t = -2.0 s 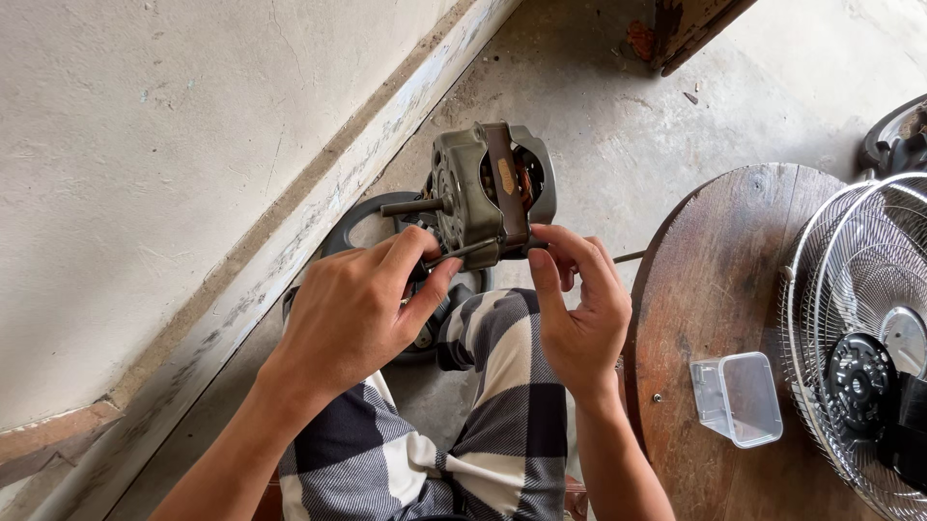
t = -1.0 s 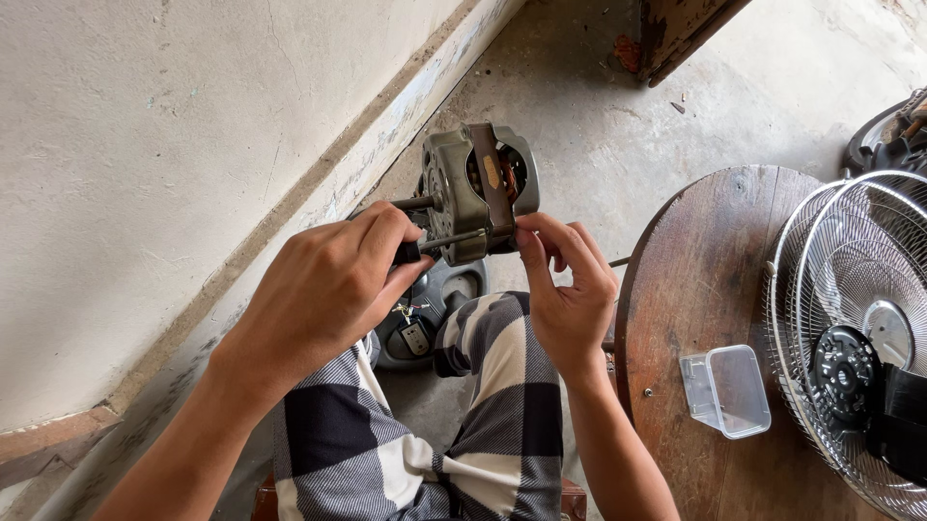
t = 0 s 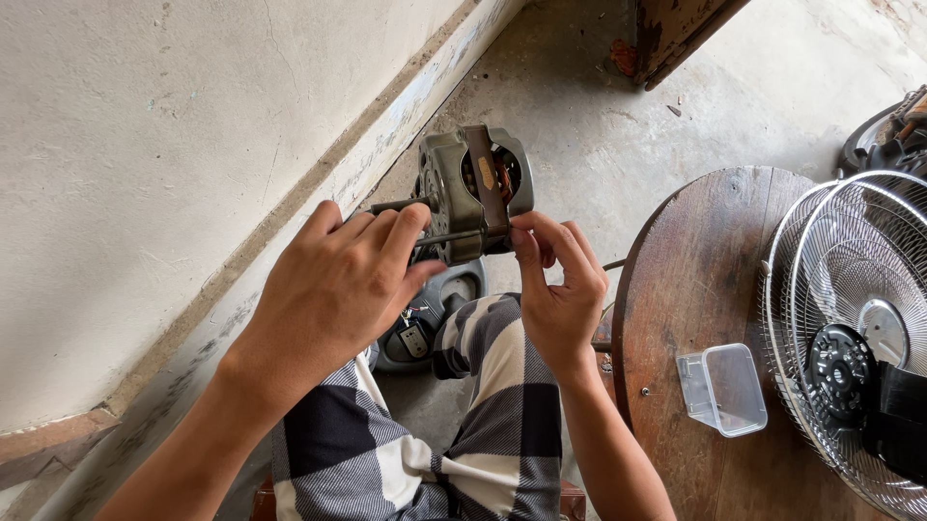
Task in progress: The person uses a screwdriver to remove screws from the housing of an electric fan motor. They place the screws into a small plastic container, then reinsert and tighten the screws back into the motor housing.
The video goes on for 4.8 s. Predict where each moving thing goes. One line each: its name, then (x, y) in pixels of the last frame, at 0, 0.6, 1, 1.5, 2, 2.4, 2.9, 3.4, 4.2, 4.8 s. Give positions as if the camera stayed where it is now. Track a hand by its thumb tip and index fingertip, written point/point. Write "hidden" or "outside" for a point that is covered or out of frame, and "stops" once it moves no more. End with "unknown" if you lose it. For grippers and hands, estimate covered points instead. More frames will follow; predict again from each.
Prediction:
left hand: (434, 273)/(414, 223) (424, 254)/(416, 226) (437, 255)/(420, 234) (426, 255)/(424, 227) (410, 250)/(432, 218) (430, 246)/(433, 221) (434, 246)/(431, 225) (421, 246)/(431, 220) (418, 245)/(432, 221) (444, 252)/(435, 228)

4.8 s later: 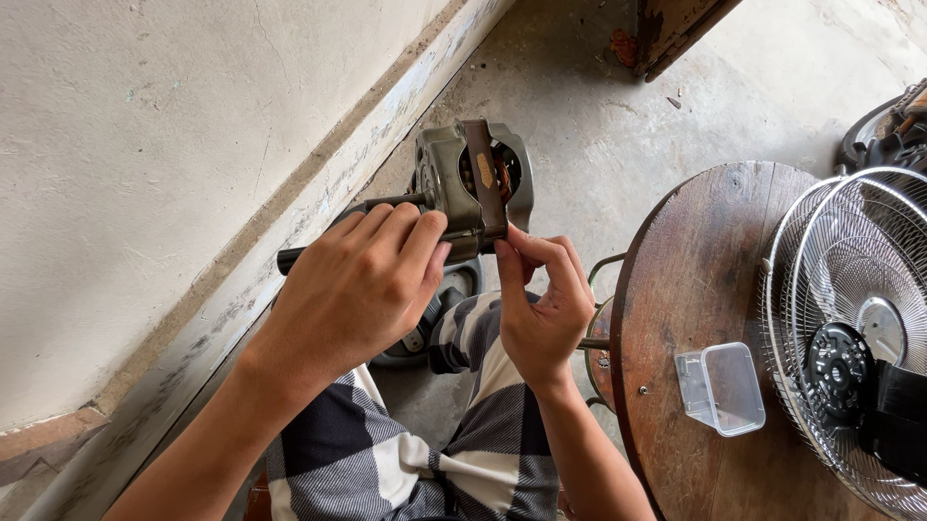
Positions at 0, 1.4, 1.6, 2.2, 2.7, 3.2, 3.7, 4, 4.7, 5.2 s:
black-handled screwdriver: (377, 246) (372, 249) (368, 250) (419, 256) (431, 258) (424, 261) (415, 266) (411, 279) (439, 359) (456, 381)
long silver bolt: (479, 232) (469, 230) (467, 230) (468, 230) (474, 231) (469, 232) (462, 234) (455, 250) (488, 329) (504, 364)
left hand: (438, 255)/(430, 230) (438, 246)/(423, 233) (435, 246)/(420, 233) (459, 256)/(444, 228) (465, 251)/(460, 227) (456, 252)/(448, 228) (445, 254)/(437, 230) (443, 269)/(434, 249) (483, 349)/(474, 328) (507, 376)/(502, 355)
right hand: (500, 245)/(510, 227) (499, 241)/(504, 227) (499, 242)/(504, 227) (496, 244)/(501, 230) (497, 245)/(505, 230) (495, 245)/(503, 228) (497, 246)/(502, 229) (497, 259)/(509, 243) (508, 330)/(503, 317) (518, 356)/(501, 354)

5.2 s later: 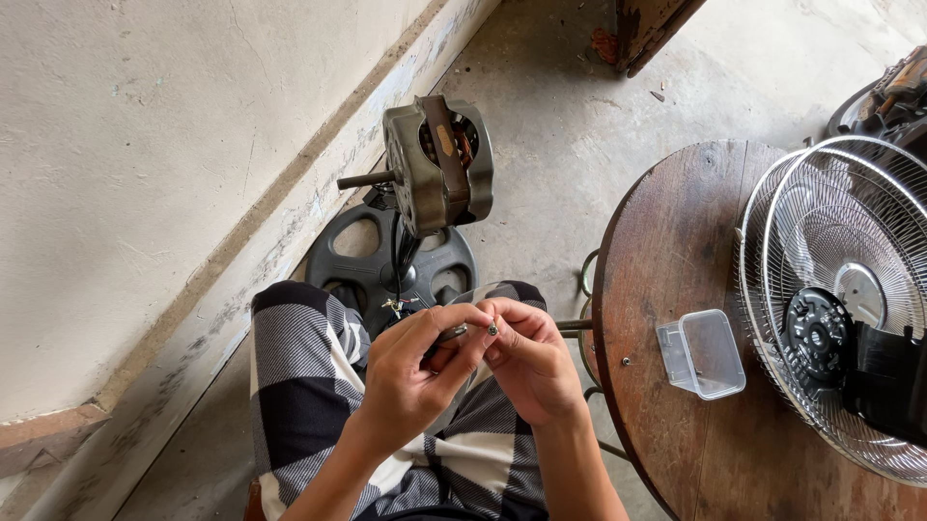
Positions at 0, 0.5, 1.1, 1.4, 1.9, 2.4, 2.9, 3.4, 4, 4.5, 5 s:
black-handled screwdriver: (437, 342) (451, 347) (439, 348) (434, 357) (440, 358) (473, 361) (531, 373) (560, 370) (563, 364) (560, 367) (559, 378)
long silver bolt: (485, 327) (495, 336) (492, 331) (499, 342) (502, 351) (530, 359) (587, 377) (602, 374) (601, 369) (597, 376) (601, 387)
small metal nut: (626, 360) (626, 360) (626, 360) (626, 360) (626, 360) (626, 360) (626, 360) (626, 360) (625, 363) (619, 375) (625, 389)
left hand: (487, 336)/(481, 314) (495, 345)/(489, 323) (485, 345)/(472, 329) (487, 354)/(478, 336) (488, 355)/(488, 337) (518, 363)/(518, 346) (576, 383)/(574, 368) (592, 382)/(590, 369) (593, 377)/(591, 366) (591, 380)/(588, 370) (594, 392)/(592, 381)
right hand: (500, 321)/(484, 321) (502, 330)/(487, 328) (507, 331)/(499, 321) (511, 344)/(517, 330) (512, 361)/(522, 347) (543, 368)/(553, 357) (601, 389)/(610, 376) (618, 382)/(628, 370) (610, 378)/(621, 366) (610, 388)/(612, 376) (616, 405)/(620, 388)

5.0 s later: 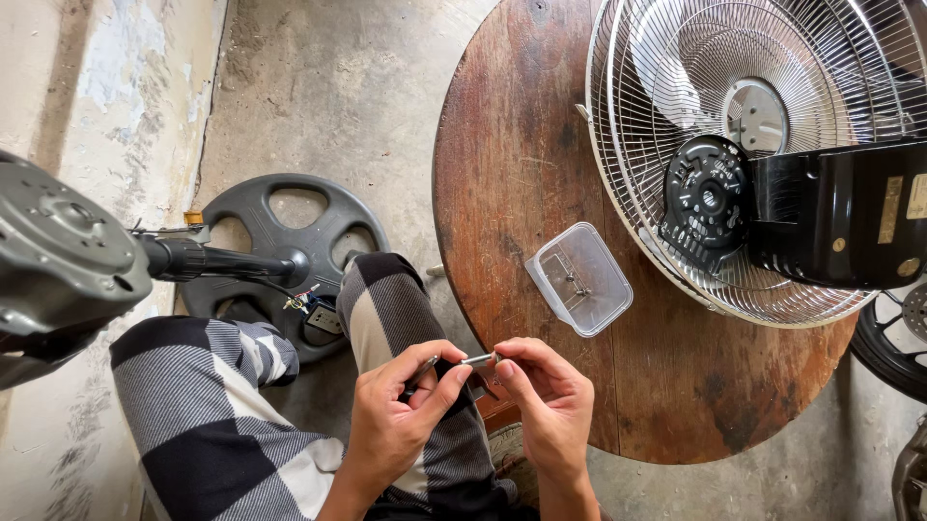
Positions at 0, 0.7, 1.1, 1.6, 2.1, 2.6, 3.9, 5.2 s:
black-handled screwdriver: (417, 375) (387, 412) (370, 430) (339, 446) (327, 450) (325, 440) (306, 458) (294, 476)
long silver bolt: (477, 359) (455, 388) (441, 403) (417, 410) (403, 411) (392, 414) (380, 423) (370, 434)
small metal nut: (495, 356) (471, 388) (457, 403) (429, 409) (412, 410) (396, 416) (387, 428) (377, 437)
left hand: (463, 374)/(459, 359) (437, 405)/(432, 387) (420, 424)/(418, 402) (391, 435)/(388, 409) (382, 437)/(378, 412) (377, 434)/(374, 412) (362, 444)/(357, 422) (359, 459)/(345, 438)
right hand: (503, 367)/(505, 346) (481, 394)/(480, 372) (469, 403)/(466, 380) (443, 409)/(438, 389) (426, 402)/(419, 390) (409, 405)/(409, 402) (412, 393)/(397, 432) (393, 420)/(385, 425)

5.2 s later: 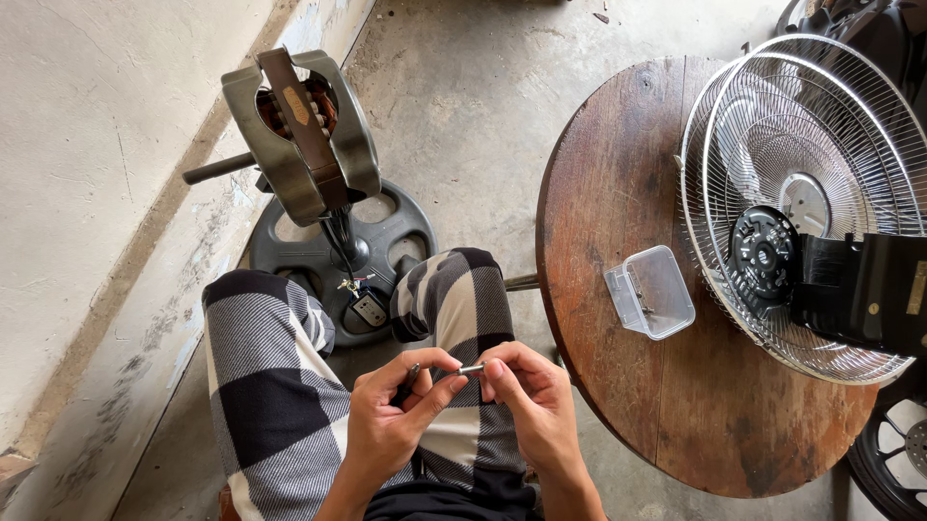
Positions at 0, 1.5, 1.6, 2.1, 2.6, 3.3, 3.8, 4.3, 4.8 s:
right hand: (490, 363)/(477, 369) (480, 382)/(480, 360) (480, 383)/(480, 361) (491, 372)/(477, 376) (476, 383)/(481, 354) (478, 381)/(483, 355) (477, 380)/(482, 356) (482, 379)/(485, 357) (485, 376)/(486, 359)

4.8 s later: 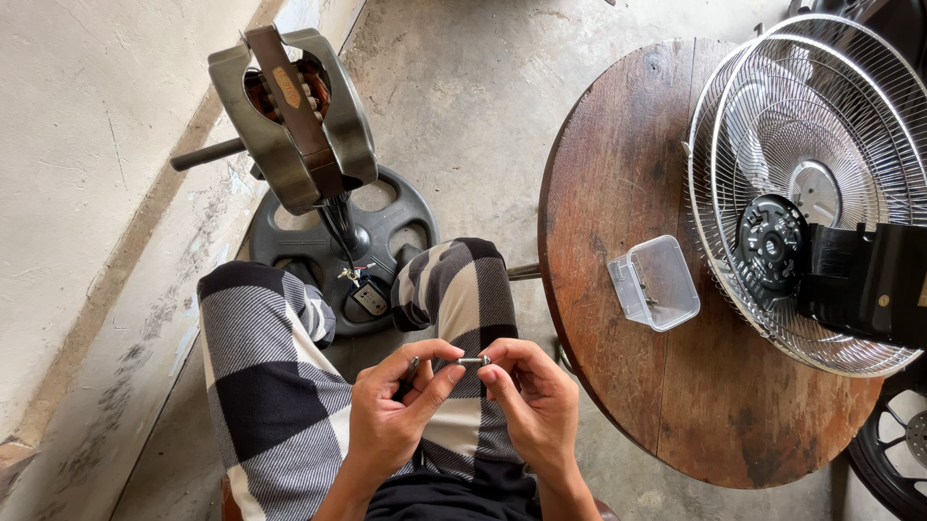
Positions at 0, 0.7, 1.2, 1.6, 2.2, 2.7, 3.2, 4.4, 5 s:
black-handled screwdriver: (407, 378) (417, 376) (456, 362) (505, 354) (573, 331) (588, 304) (584, 291) (545, 295) (408, 302)
long silver bolt: (472, 360) (484, 360) (521, 356) (567, 352) (633, 340) (659, 312) (654, 287) (660, 289) hidden
small metal nut: (485, 360) (494, 359) (528, 358) (570, 358) (630, 352) (658, 326) (651, 301) hidden hidden
left hand: (459, 374)/(457, 355) (470, 374)/(465, 355) (505, 364)/(503, 349) (552, 362)/(553, 343) (612, 343)/(618, 327) (624, 318)/(625, 301) (614, 302)/(617, 287) (566, 293)/(573, 277) (437, 296)/(434, 248)
right hand: (484, 370)/(485, 353) (493, 367)/(496, 350) (529, 364)/(531, 349) (571, 363)/(570, 352) (625, 360)/(638, 343) (653, 332)/(670, 320) (645, 310)/(667, 296) (638, 310)/(651, 295) (513, 303)/(520, 284)

